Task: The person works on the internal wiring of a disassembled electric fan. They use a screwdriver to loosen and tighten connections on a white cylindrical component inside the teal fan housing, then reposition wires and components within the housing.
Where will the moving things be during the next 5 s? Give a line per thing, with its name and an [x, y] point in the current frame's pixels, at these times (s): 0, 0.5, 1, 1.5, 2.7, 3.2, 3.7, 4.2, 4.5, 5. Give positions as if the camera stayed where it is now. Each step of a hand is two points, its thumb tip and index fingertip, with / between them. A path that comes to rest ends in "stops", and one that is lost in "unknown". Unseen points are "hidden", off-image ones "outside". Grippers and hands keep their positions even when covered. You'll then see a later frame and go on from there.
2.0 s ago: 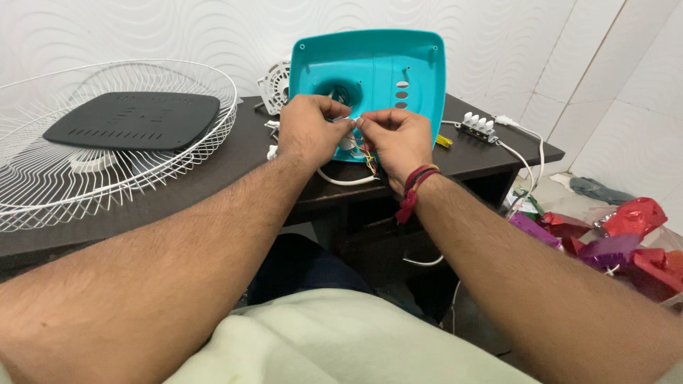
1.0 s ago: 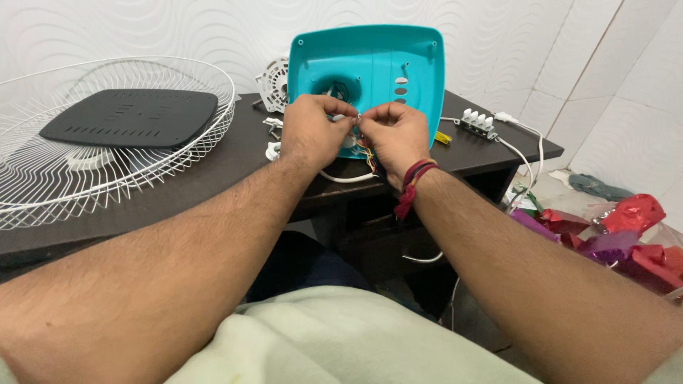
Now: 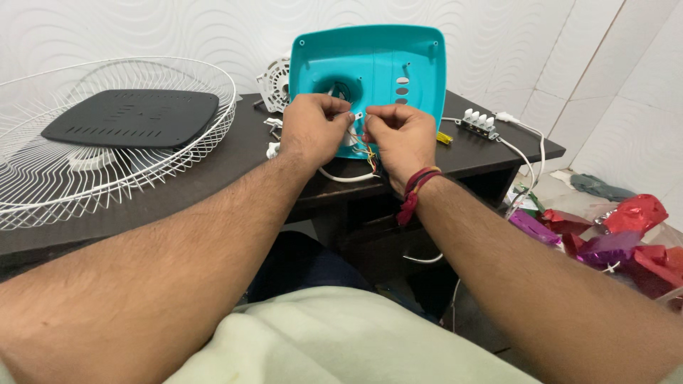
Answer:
yellow screwdriver: [444, 138] [444, 138] [444, 138] [444, 138] [444, 138] [444, 138] [444, 138] [444, 138] [444, 138] [446, 122]
left hand: [350, 116]/[345, 108] [350, 115]/[345, 109] [350, 115]/[344, 107] [349, 115]/[349, 106] [353, 109]/[352, 92] [356, 108]/[362, 96] [361, 106]/[364, 100] stops
right hand: [367, 117]/[366, 112] [359, 118]/[361, 116] [358, 115]/[359, 115] [357, 111]/[362, 111] [360, 105]/[358, 102] [360, 107]/[361, 105] [365, 107]/[367, 105] [376, 107]/[370, 105] [463, 120]/[463, 107] [440, 122]/[456, 114]

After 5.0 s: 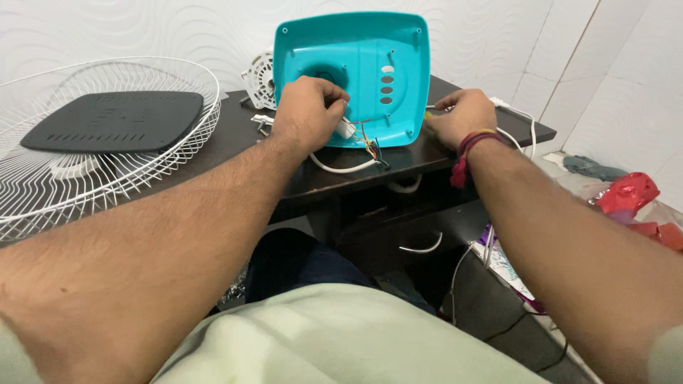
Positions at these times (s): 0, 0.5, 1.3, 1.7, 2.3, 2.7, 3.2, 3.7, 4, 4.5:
yellow screwdriver: [428, 115] [395, 107] [380, 109] [379, 111] [376, 114] [370, 111] [370, 109] [373, 107] [373, 106] [388, 98]
white cylindrical capacitor with wires: [345, 129] [350, 122] [349, 122] [347, 125] [348, 126] [347, 126] [346, 125] [348, 121] [356, 113] [356, 113]
left hand: [342, 103]/[345, 99] [343, 106]/[344, 103] [345, 105]/[346, 102] [343, 107]/[345, 102] [343, 104]/[345, 101] [343, 105]/[345, 100] [341, 105]/[344, 101] [340, 106]/[342, 94] [309, 90]/[268, 47] [301, 96]/[305, 76]
right hand: [425, 117]/[441, 108] [406, 123]/[398, 116] [374, 116]/[373, 105] [372, 116]/[373, 108] [366, 118]/[377, 114] [365, 106]/[376, 108] [365, 103]/[375, 106] [369, 112]/[377, 106] [368, 109]/[377, 103] [378, 92]/[388, 93]

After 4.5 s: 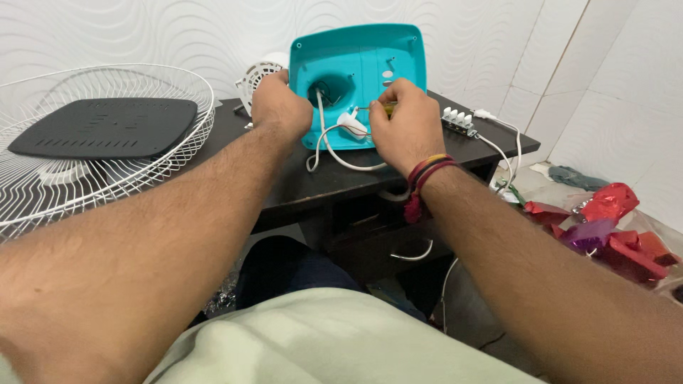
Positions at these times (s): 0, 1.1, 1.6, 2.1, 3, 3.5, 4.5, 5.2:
teal fan housing: [357, 85] [364, 86] [366, 86] [364, 92] [368, 89] [371, 91] [365, 92] [362, 90]
yellow screwdriver: [385, 108] [374, 109] [383, 109] [379, 112] [379, 113] [383, 111] [375, 117] [371, 114]
left hand: [298, 105]/[303, 85] [300, 109]/[304, 78] [303, 108]/[309, 79] [303, 116]/[306, 80] [306, 114]/[294, 71] [307, 114]/[294, 69] [297, 105]/[288, 65] [292, 110]/[286, 64]
right hand: [373, 101]/[383, 103] [391, 114]/[391, 111] [393, 96]/[397, 95] [389, 110]/[403, 117] [397, 113]/[400, 110] [394, 97]/[399, 103] [383, 121]/[391, 126] [381, 104]/[394, 99]

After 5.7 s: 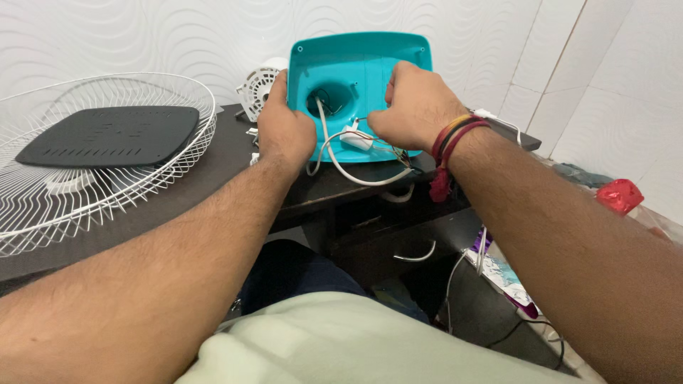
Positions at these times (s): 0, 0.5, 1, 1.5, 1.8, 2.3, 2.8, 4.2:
left hand: [290, 117]/[285, 68] [290, 116]/[287, 68] [292, 114]/[287, 64] [294, 113]/[286, 63] [294, 114]/[287, 68] [289, 113]/[289, 64] [293, 119]/[292, 105] [316, 132]/[302, 88]
right hand: [387, 120]/[398, 104] [374, 96]/[393, 100] [378, 102]/[392, 100] [381, 116]/[397, 131] [394, 128]/[389, 122] [384, 123]/[394, 116] [381, 118]/[386, 118] [389, 129]/[405, 127]

